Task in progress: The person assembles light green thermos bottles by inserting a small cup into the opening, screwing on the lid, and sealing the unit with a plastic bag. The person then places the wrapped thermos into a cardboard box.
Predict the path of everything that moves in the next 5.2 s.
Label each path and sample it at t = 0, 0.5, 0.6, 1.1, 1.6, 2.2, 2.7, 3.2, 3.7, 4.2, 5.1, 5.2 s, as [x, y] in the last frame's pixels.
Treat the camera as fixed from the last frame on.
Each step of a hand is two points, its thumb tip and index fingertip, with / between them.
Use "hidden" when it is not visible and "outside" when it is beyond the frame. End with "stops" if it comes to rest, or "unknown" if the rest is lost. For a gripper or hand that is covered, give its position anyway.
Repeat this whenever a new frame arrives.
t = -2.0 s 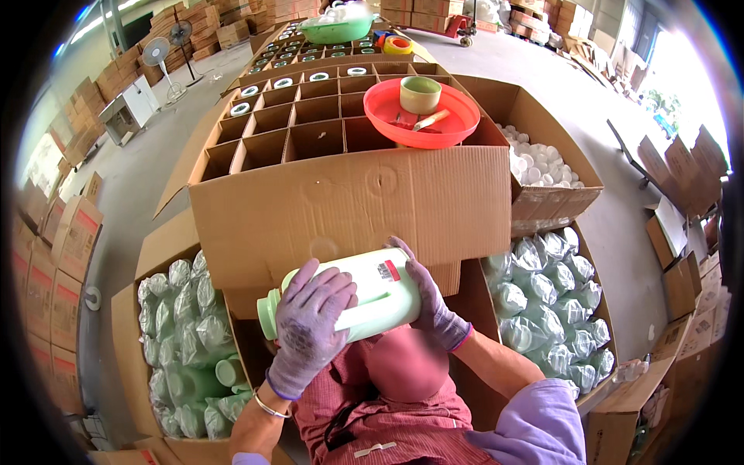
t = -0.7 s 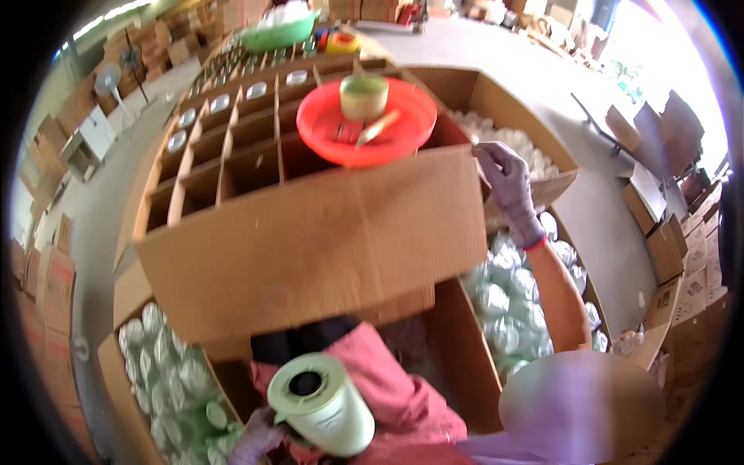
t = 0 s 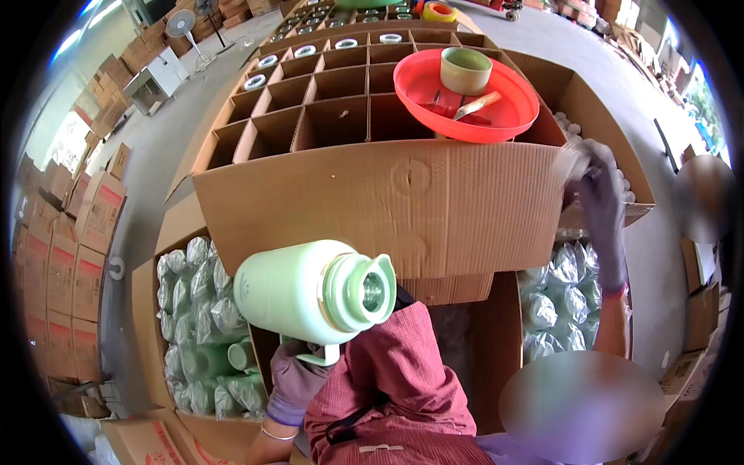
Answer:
light green thermos: [302, 292] [292, 290] [289, 288] [277, 263] [289, 281] [364, 362] [362, 400] [359, 400] [359, 400] [359, 400] [368, 392] [367, 394]
light green cup lid: [465, 71] [465, 71] [465, 71] [467, 62] [306, 335] [349, 298] [329, 361] [319, 364] stops
white stopper: [574, 160] [392, 307] [392, 300] [331, 233] hidden hidden hidden hidden hidden hidden hidden hidden
clear plastic bag: hidden hidden hidden hidden hidden hidden [188, 362] [188, 362] [173, 357] [148, 304] [319, 329] [311, 340]
left hand: [286, 341]/[304, 322] [282, 350]/[291, 350] [283, 348]/[297, 353] [273, 326]/[282, 317] [279, 339]/[288, 338] [328, 373]/[328, 349] [233, 363]/[228, 351] [243, 345]/[235, 347] [183, 357]/[183, 358] [103, 263]/[111, 239] [326, 410]/[328, 388] [329, 420]/[332, 401]
right hand: [552, 199]/[558, 166] [393, 321]/[392, 285] [393, 310]/[391, 280] [458, 70]/[474, 56] [356, 332]/[306, 303] [344, 285]/[340, 272] [345, 311]/[338, 302] [369, 251]/[366, 252] [359, 247]/[357, 242] [238, 343]/[214, 297] [430, 421]/[425, 417] [432, 425]/[427, 423]

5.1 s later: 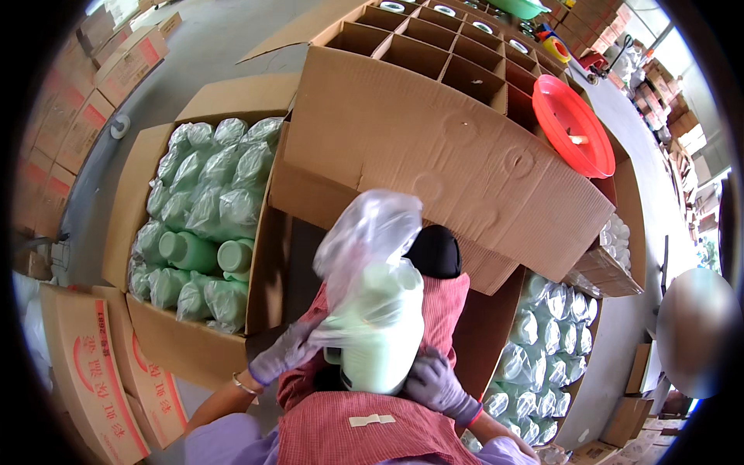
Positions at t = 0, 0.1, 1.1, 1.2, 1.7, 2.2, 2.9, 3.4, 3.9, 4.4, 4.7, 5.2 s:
light green thermos: [381, 337] [377, 339] [373, 336] [334, 335] [177, 256] [220, 257] [204, 250] stops
light green thermos: [238, 265] [238, 265] [238, 265] [238, 265] [238, 265] [238, 265] [238, 265] [242, 254] [252, 256] [378, 255] [360, 248] [355, 238]
light green cup lid: [235, 256] [235, 256] [235, 256] [235, 256] [235, 256] [235, 256] [298, 270] [488, 192] [580, 112] [590, 118] [583, 117] [583, 117]
clear plastic bag: [366, 256] [350, 265] [386, 306] [325, 319] [167, 254] [215, 253] [200, 247] stops
hook tool with pale handle: [578, 139] [578, 139] [578, 139] [578, 139] [578, 139] [578, 139] [578, 139] [578, 139] [578, 139] [536, 164] [494, 189] [401, 288]
left hand: [326, 345]/[333, 322] [324, 357]/[332, 337] [332, 343]/[334, 319] [300, 352]/[307, 329] [173, 281]/[171, 274] [199, 274]/[197, 271] [269, 290]/[273, 273] [244, 256]/[230, 268] [186, 254]/[178, 227] [337, 292]/[313, 179] [364, 295]/[361, 207] [382, 298]/[400, 248]
right hand: [416, 386]/[415, 380] [416, 391]/[415, 387] [411, 402]/[406, 395] [405, 396]/[398, 390] [319, 311]/[300, 295] [330, 307]/[321, 297] [296, 310]/[294, 286] [469, 226]/[485, 214] [571, 123]/[566, 114] [585, 129]/[586, 120] [509, 218]/[514, 177] [430, 308]/[425, 286]

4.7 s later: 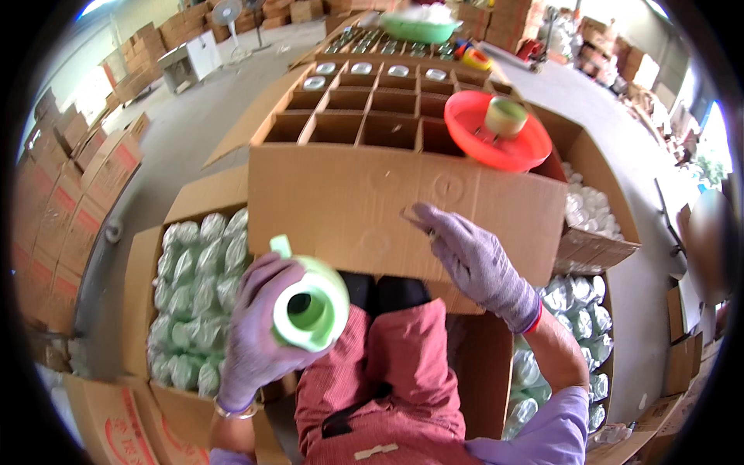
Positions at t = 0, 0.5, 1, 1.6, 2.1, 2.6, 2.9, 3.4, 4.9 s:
light green thermos: [308, 302] [316, 297] [313, 299] [313, 302] [316, 299] [295, 310] [255, 302] [366, 301] [364, 354]
hook tool with pale handle: [418, 223] [373, 330] [377, 340] [395, 398] [366, 415] [346, 406] [443, 233] [503, 139] [503, 139]
round green thermos base cap: hidden hidden hidden hidden hidden hidden [309, 276] [387, 254] [389, 251]
left hand: [330, 339]/[303, 272] [358, 342]/[356, 296] [359, 347]/[360, 315] [351, 348]/[341, 334] [332, 349]/[312, 327] [313, 334]/[266, 309] [196, 349]/[195, 315] [314, 349]/[310, 323] [380, 293]/[377, 256]
right hand: [437, 244]/[427, 208] [402, 341]/[393, 323] [394, 361]/[396, 344] [357, 366]/[356, 384] [346, 373]/[330, 374] [341, 368]/[324, 385] [443, 241]/[440, 224] [398, 313]/[396, 267] [397, 245]/[388, 210]

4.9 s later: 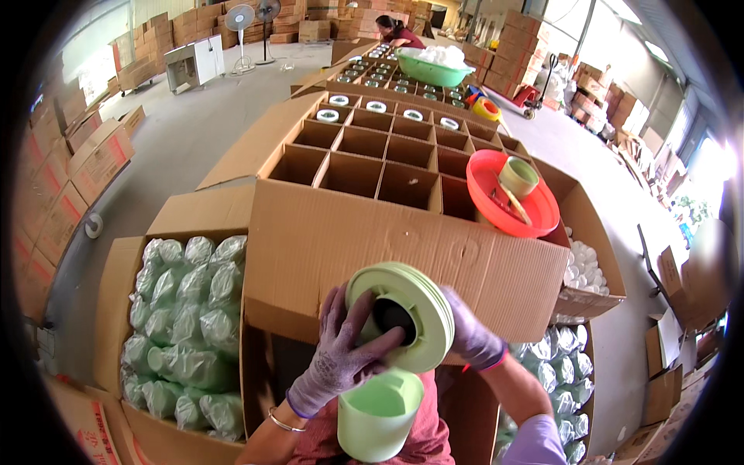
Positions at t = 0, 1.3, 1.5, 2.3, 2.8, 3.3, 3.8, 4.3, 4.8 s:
light green thermos: [378, 416] [378, 416] [378, 416] [378, 416] [309, 435] [297, 417] [372, 412] [384, 419] [394, 418]
round green thermos base cap: [399, 316] [422, 165] [422, 165] [422, 165] [422, 165] [422, 165] [422, 165] [419, 159] [334, 246]
silver glass liner: hidden [344, 68] [306, 128] [347, 354] [356, 439] [334, 410] [359, 397] [384, 396] [381, 405]
left hand: [386, 355]/[388, 322] [368, 204]/[350, 178] [277, 228]/[283, 193] [303, 335]/[310, 304] [269, 443]/[262, 421] [288, 444]/[283, 424] [352, 409]/[345, 380] [377, 402]/[362, 389] [294, 277]/[322, 249]
right hand: [407, 311]/[398, 274] [376, 57]/[375, 38] [366, 114]/[361, 67] [416, 425]/[418, 388] [397, 424]/[342, 398] [327, 442]/[322, 382] [398, 435]/[396, 415] [440, 166]/[439, 148] [343, 257]/[337, 237]

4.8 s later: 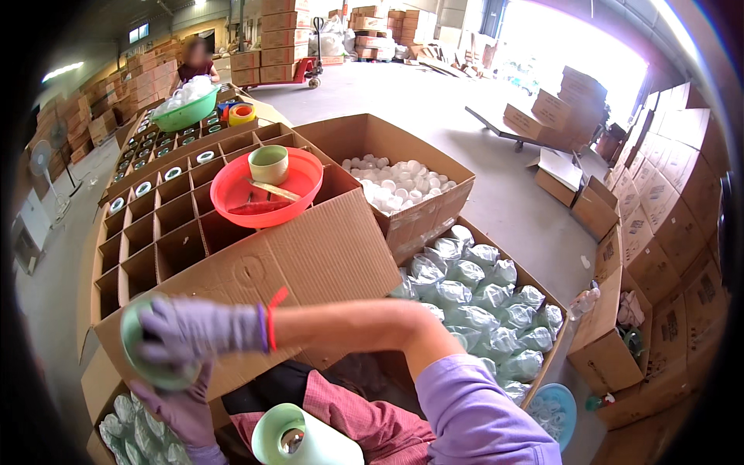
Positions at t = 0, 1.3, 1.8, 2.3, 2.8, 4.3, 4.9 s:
light green thermos: [312, 444] [316, 459] [339, 446] [354, 444] [287, 428] [245, 431] [233, 432]
red-handled pronged wrench: [256, 206] [256, 206] [256, 206] [256, 206] [256, 206] [250, 192] [259, 382]
round green thermos base cap: [157, 343] [296, 440] [346, 417] [384, 408] [321, 387] [259, 400] [245, 409]
left hand: [149, 387]/[155, 350] outside/[290, 435] [305, 442]/[299, 430] [320, 442]/[330, 433] [248, 425]/[249, 408] [203, 438]/[201, 433] [199, 427]/[207, 427]
right hand: [165, 347]/[147, 337] [264, 429]/[255, 420] [363, 430]/[369, 399] [389, 416]/[380, 396] [316, 378]/[288, 354] [258, 209]/[259, 202] [260, 381]/[244, 384]

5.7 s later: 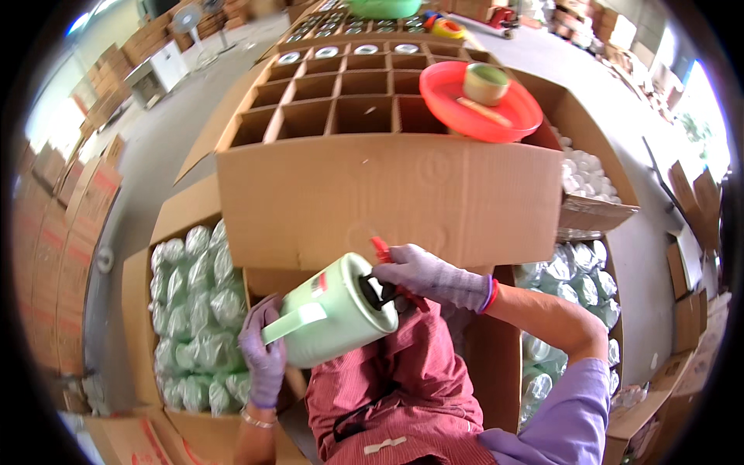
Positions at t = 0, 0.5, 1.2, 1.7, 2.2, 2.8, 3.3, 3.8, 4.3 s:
light green thermos: [329, 314] [301, 341] [299, 325] [310, 305] [300, 307] [281, 284] [296, 293] [259, 288] [279, 279]
light green cup lid: [486, 84] [486, 84] [486, 84] [486, 84] [486, 84] [483, 73] [361, 289] [347, 271] [359, 283]
white stopper: hidden hidden hidden [389, 297] [375, 295] [342, 262] hidden hidden hidden
red-handled pronged wrench: [393, 270] [468, 110] stops
round green thermos base cap: [371, 292] [297, 288] hidden hidden hidden hidden hidden hidden hidden
left hand: [276, 315]/[273, 301] [266, 338]/[271, 304] [288, 335]/[297, 320] [305, 350]/[309, 344] [302, 358]/[311, 345] [283, 337]/[285, 315] [292, 348]/[300, 338] [272, 336]/[274, 319] [277, 331]/[286, 319]
right hand: [377, 264]/[387, 271] [485, 79]/[484, 78] [566, 158]/[576, 150] [396, 300]/[390, 260] [355, 311]/[360, 269] [479, 82]/[491, 67] [363, 315]/[344, 274] [348, 284]/[344, 228] [364, 317]/[355, 316]

